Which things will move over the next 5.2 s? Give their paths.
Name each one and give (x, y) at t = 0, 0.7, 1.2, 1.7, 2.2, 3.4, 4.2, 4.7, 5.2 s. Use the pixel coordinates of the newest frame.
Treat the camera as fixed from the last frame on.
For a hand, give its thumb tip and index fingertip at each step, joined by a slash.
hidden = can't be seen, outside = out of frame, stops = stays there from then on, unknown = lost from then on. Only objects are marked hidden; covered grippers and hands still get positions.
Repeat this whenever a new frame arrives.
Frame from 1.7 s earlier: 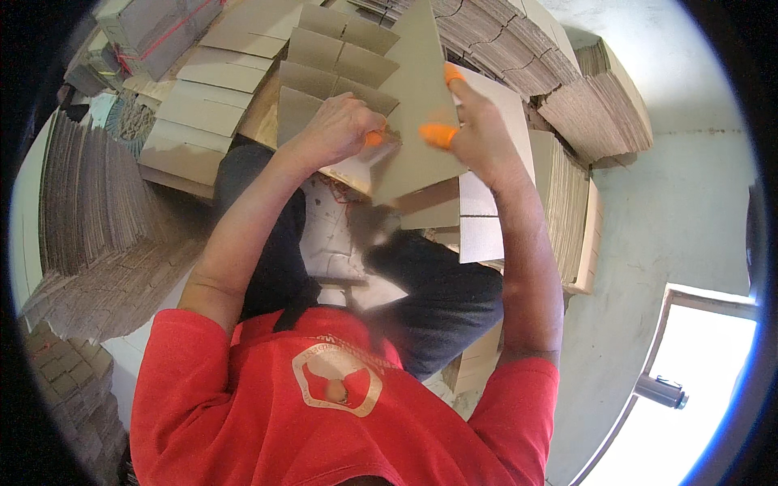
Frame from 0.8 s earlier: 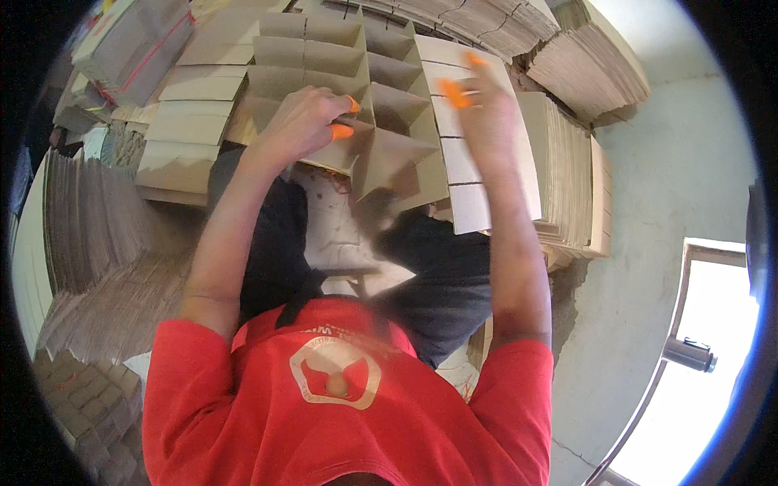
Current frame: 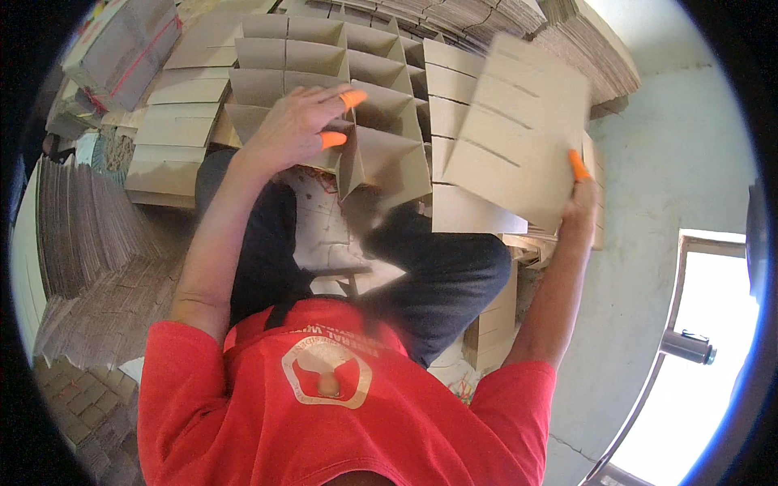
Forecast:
cardboard divider grid: (337, 95) (258, 79) (248, 75) (244, 66) (253, 69) (310, 87) (406, 90) (426, 108) (486, 86)
short slotted cardboard sheet: (520, 131) (304, 58) (273, 53) (246, 68) (249, 78) (269, 97) hidden hidden hidden
short slotted cardboard sheet: (450, 115) (450, 115) (450, 115) (450, 115) (450, 115) (450, 115) (578, 162) (585, 201) (580, 202)
left hand: (336, 134)/(359, 97) (279, 118)/(275, 110) (285, 114)/(280, 106) (284, 116)/(277, 109) (283, 114)/(283, 105) (274, 119)/(287, 79) (318, 82)/(376, 17) (333, 59)/(383, 26) (328, 36)/(325, 19)
right hand: (576, 151)/(564, 148) (402, 7)/outside outside (322, 30)/(322, 6) (309, 36)/(314, 21) (346, 100)/(370, 63) (593, 186)/(582, 177) (576, 225)/(567, 209) (574, 228)/(570, 211)

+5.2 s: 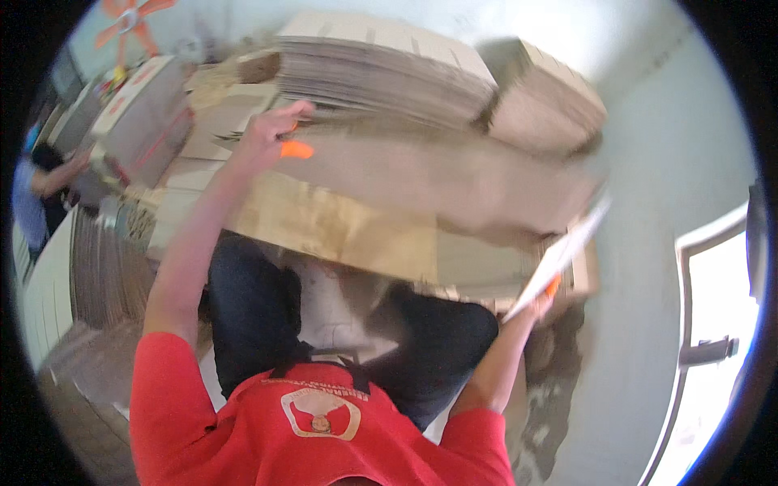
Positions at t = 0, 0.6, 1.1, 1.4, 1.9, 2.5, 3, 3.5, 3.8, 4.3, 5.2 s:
cardboard divider grid: (419, 170) (194, 128) (197, 150) (257, 112) stops
short slotted cardboard sheet: (562, 253) (545, 180) (517, 153) (485, 147) (506, 135) (533, 127) (540, 125) (532, 125) (513, 124) (518, 128) (523, 126)
long slotted cardboard sheet: (389, 43) (389, 43) (389, 43) (389, 43) (376, 40) (361, 61) (354, 78) (360, 146) (369, 176) (382, 169) (386, 163)
long slotted cardboard sheet: hidden hidden hidden hidden hidden hidden hidden (399, 46) (399, 46) (381, 47) (361, 59)
left hand: (304, 142)/(301, 127) (239, 100)/(240, 101) (244, 152)/(241, 149) (391, 49)/(385, 33) (419, 55)/(421, 53) (415, 82)/(421, 77) (411, 108)/(421, 99) (414, 206)/(420, 189) (435, 85)/(443, 60) (427, 67)/(425, 60) (410, 75)/(422, 64)
right hand: (561, 279)/(556, 264) (546, 213)/(534, 201) (541, 183)/(529, 169) (528, 179)/(529, 184) (519, 187)/(517, 181) (521, 182)/(515, 180) (519, 180)/(509, 180) (485, 183)/(488, 180) (463, 195)/(470, 177) (482, 191)/(474, 183) (484, 187)/(479, 184)

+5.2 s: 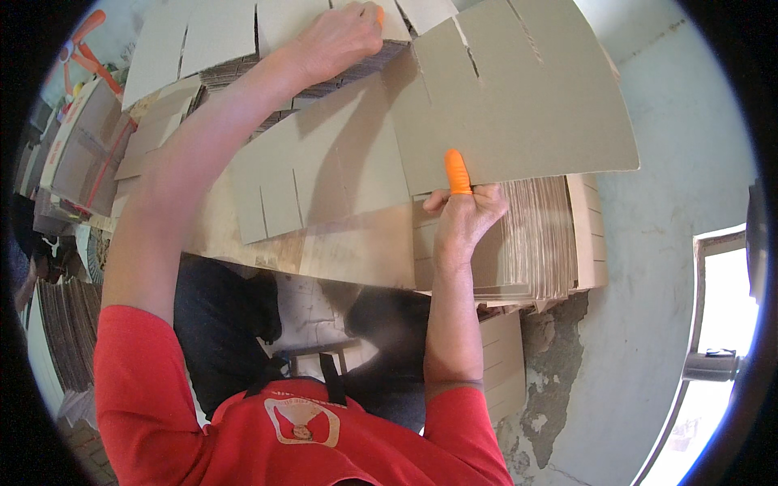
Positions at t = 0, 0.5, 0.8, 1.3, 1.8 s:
short slotted cardboard sheet: (511, 100) (515, 94) (516, 109) (502, 100) (485, 96)
long slotted cardboard sheet: (326, 158) (328, 179) (323, 202) hidden hidden
long slotted cardboard sheet: (274, 30) (292, 59) (285, 85) (286, 124) (313, 170)
left hand: (349, 36)/(364, 19) (352, 91)/(367, 72) (347, 120)/(356, 101) (354, 173)/(362, 152) (359, 18)/(357, 6)
right hand: (459, 178)/(450, 177) (450, 164)/(446, 168) (473, 176)/(466, 188) (456, 185)/(451, 184) (456, 180)/(446, 162)

